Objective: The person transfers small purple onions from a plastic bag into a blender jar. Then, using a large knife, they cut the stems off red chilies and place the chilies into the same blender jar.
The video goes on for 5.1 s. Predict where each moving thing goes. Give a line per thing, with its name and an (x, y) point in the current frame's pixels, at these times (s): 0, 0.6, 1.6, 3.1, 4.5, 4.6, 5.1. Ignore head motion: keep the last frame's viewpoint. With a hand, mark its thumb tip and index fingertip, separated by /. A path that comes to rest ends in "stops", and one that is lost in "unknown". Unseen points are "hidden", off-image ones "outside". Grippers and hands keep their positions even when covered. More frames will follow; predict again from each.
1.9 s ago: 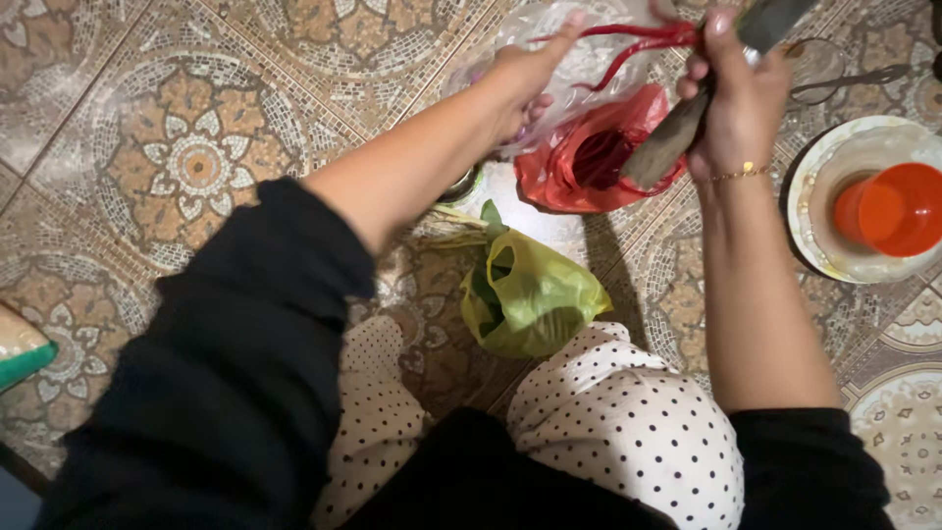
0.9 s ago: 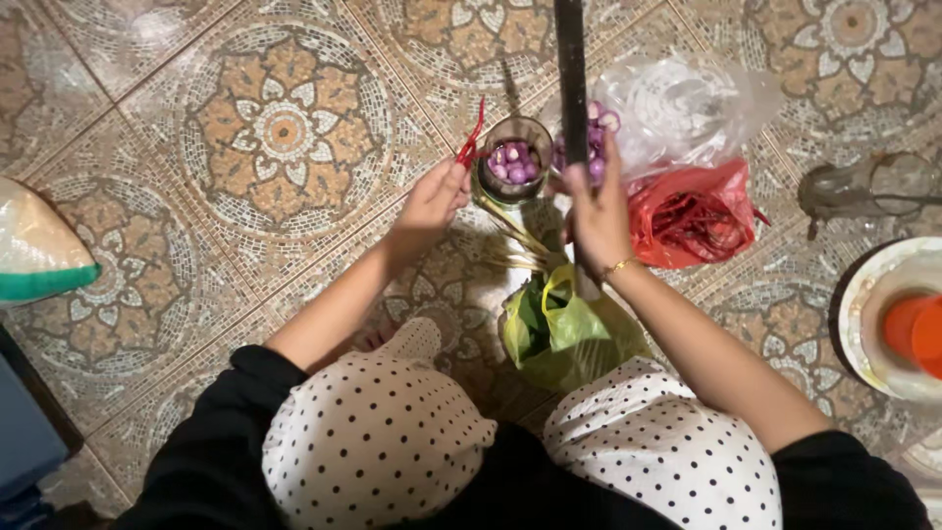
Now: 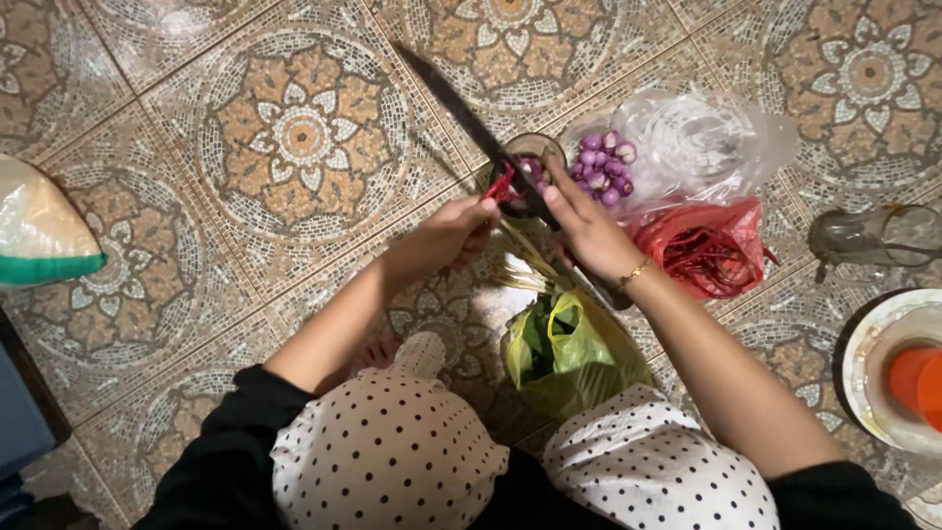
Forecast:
large dark-bladed knife: (508, 165) (507, 154) (538, 165) (518, 189) (503, 175) (519, 175) (540, 172)
bunch of red chilies: (502, 184) (509, 230) (515, 189) (524, 228) (540, 187) (550, 172) (547, 190)
left hand: (492, 203)/(491, 230) (512, 224)/(510, 249) (513, 208)/(520, 228) (530, 234)/(523, 256) (523, 214)/(520, 230) (525, 218)/(522, 228) (525, 203)/(533, 222)
right hand: (569, 188)/(557, 186) (561, 206)/(536, 221) (585, 201)/(560, 225) (573, 208)/(556, 244) (549, 216)/(546, 196) (555, 207)/(542, 207) (570, 196)/(565, 197)

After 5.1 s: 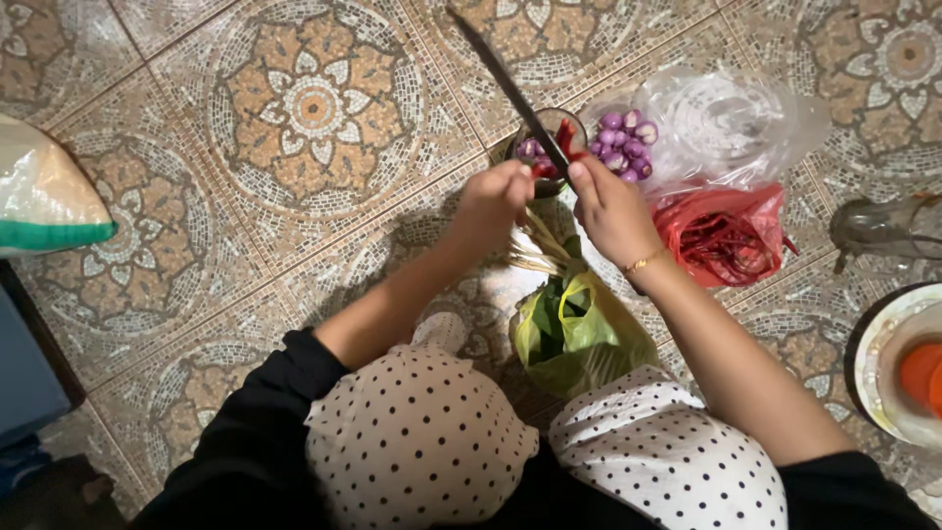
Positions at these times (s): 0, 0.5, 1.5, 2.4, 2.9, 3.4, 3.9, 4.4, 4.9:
large dark-bladed knife: (545, 140) (543, 139) (556, 136) outside outside outside (904, 186) (935, 201) (813, 171)
bunch of red chilies: (551, 159) (523, 161) (552, 139) stops
bunch of red chilies: hidden hidden hidden hidden hidden (811, 149) (724, 150) (809, 112) (825, 162)
left hand: (528, 172)/(535, 193) (516, 169)/(529, 180) (479, 195)/(483, 173) (751, 216)/(746, 217) (727, 220)/(727, 212) (835, 157)/(845, 153) (738, 161)/(747, 131) (807, 132)/(813, 109) (782, 196)/(790, 179)
right hand: (574, 165)/(569, 167) (576, 164)/(545, 188) (583, 162)/(575, 137) outside outside outside outside/(884, 194) outside/(899, 193) (869, 199)/(812, 196)

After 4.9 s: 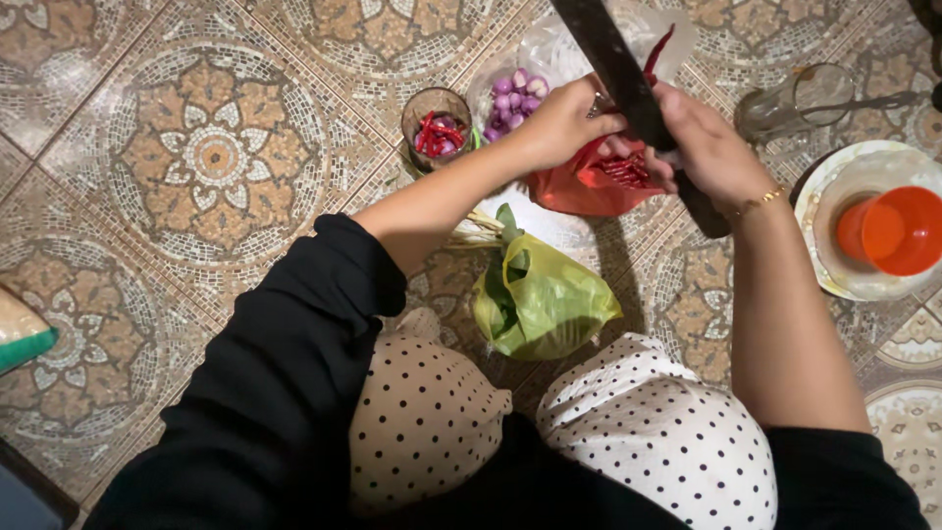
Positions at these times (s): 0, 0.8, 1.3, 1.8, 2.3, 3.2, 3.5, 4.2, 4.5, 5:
large dark-bladed knife: (626, 85) (637, 48) (357, 149) (428, 129) (403, 127) (401, 150) (377, 165) (510, 104) (773, 78) (825, 119)
bunch of red chilies: (648, 74) (605, 67) (383, 171) (373, 166) (425, 160) (418, 176) (408, 164) (445, 122) stops
left hand: (625, 117)/(628, 100) (574, 89)/(573, 106) (359, 197)/(370, 237) (359, 199)/(372, 230) (418, 184)/(430, 209) (418, 184)/(424, 205) (403, 181)/(413, 203) (435, 235)/(437, 230) (644, 178)/(644, 176) (641, 172)/(657, 154)
right hand: (674, 94)/(639, 108) (676, 48)/(637, 87) (414, 170)/(396, 132) (459, 137)/(449, 168) (445, 153)/(429, 127) (446, 161)/(423, 160) (425, 180)/(402, 144) (547, 111)/(527, 95) (784, 80)/(769, 61) (850, 122)/(827, 103)

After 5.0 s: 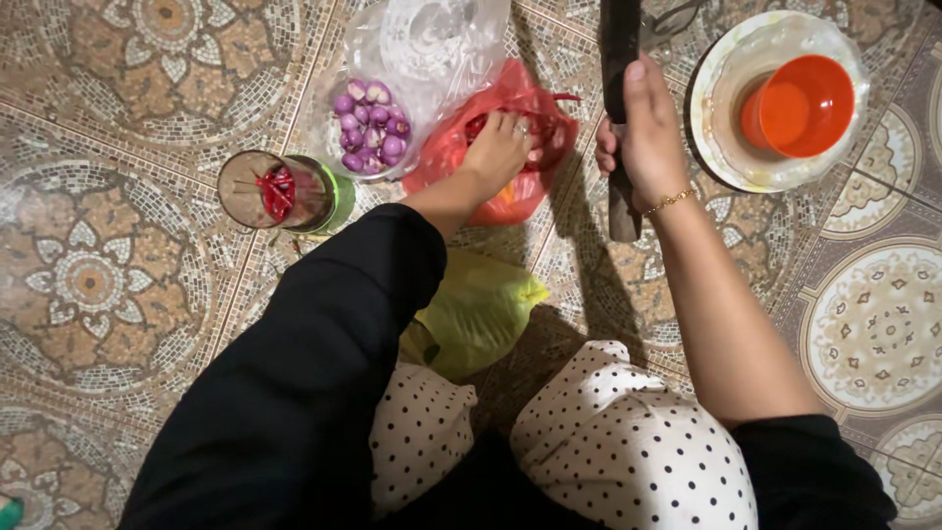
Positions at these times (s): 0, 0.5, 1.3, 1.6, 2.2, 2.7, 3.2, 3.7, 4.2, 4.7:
large dark-bladed knife: (620, 66) (627, 65) (606, 70) (604, 71) (600, 71) (619, 69) (565, 75) (641, 62) (562, 68) (521, 67)
bunch of red chilies: hidden (546, 109) (537, 93) (539, 93) (528, 82) (546, 98) (533, 119) (588, 92) (533, 120) (488, 108)
left hand: (515, 152)/(522, 129) (528, 135)/(535, 107) (543, 105)/(557, 94) (545, 109)/(561, 92) (538, 91)/(557, 85) (545, 112)/(556, 101) (524, 158)/(558, 152) (513, 103)/(535, 89) (537, 49)/(568, 81) (463, 24)/(522, 51)
right hand: (636, 67)/(621, 46) (643, 68)/(621, 71) (554, 99)/(563, 94) (559, 100)/(570, 94) (552, 106)/(564, 80) (582, 79)/(580, 86) (531, 116)/(543, 122) (596, 64)/(595, 76) (529, 112)/(538, 118) (477, 107)/(487, 108)

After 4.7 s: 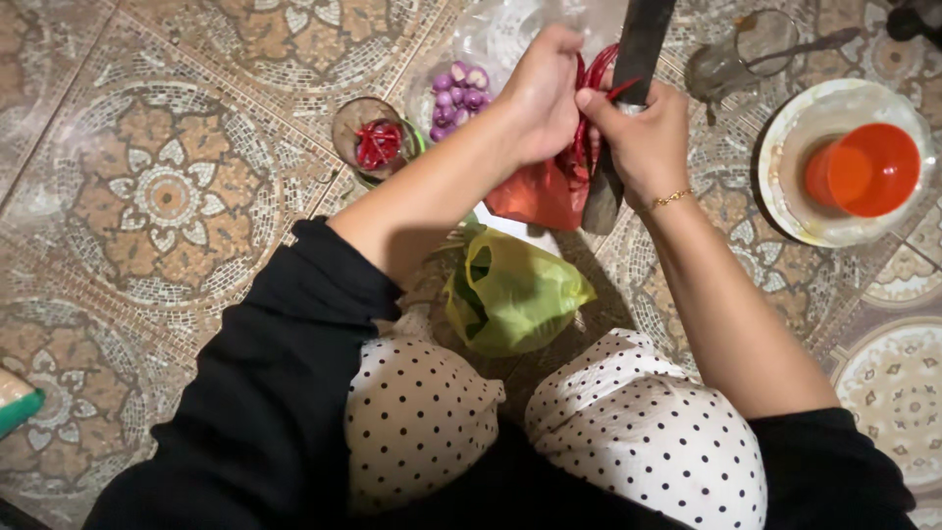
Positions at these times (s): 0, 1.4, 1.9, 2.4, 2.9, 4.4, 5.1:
large dark-bladed knife: (636, 66) (364, 145) (329, 189) (363, 162) (354, 178) (357, 161) (381, 167)
bunch of red chilies: (589, 100) (357, 196) (372, 185) (341, 204) (355, 204) (359, 211) (340, 203)
left hand: (591, 16)/(630, 56) (402, 203)/(423, 173) (397, 203)/(401, 209) (366, 209)/(377, 215) (379, 207)/(374, 193) (350, 198)/(366, 213) (333, 195)/(349, 208)
right hand: (582, 96)/(591, 99) (417, 152)/(403, 166) (371, 199)/(345, 168) (381, 162)/(384, 159) (389, 171)/(401, 218) (386, 165)/(391, 167) (405, 157)/(416, 194)

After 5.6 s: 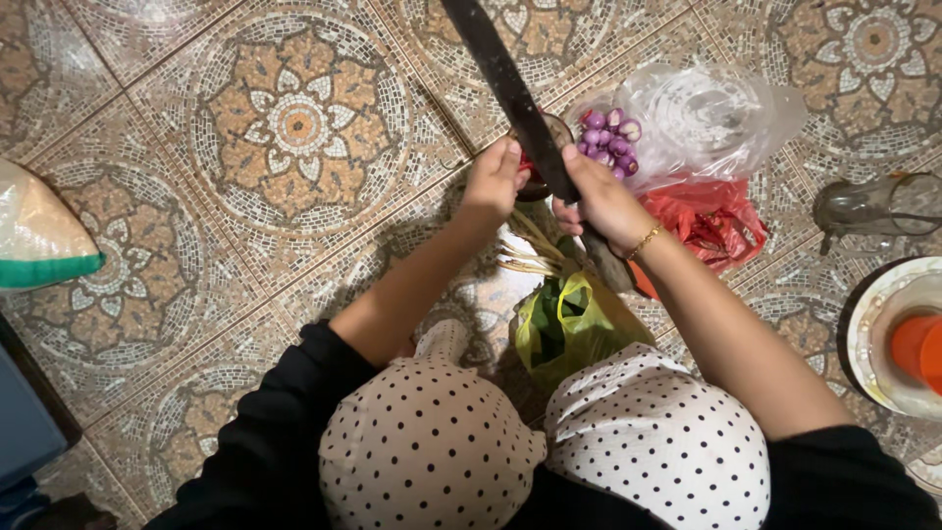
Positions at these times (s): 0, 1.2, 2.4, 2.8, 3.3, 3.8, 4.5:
large dark-bladed knife: (533, 132) (547, 135) (502, 140) (530, 124) (554, 127) (850, 155) (927, 243)
bunch of red chilies: (524, 166) (532, 145) (525, 144) (538, 145) stops
left hand: (516, 140)/(530, 157) (508, 136)/(526, 147) (512, 159)/(521, 163) (499, 167)/(505, 175) (455, 201)/(461, 180) (675, 251)/(686, 244) (694, 222)/(703, 217)
right hand: (574, 144)/(552, 182) (569, 148)/(557, 126) (541, 173)/(523, 142) (557, 164)/(550, 127) (584, 151)/(579, 125) (902, 142)/(878, 115) outside

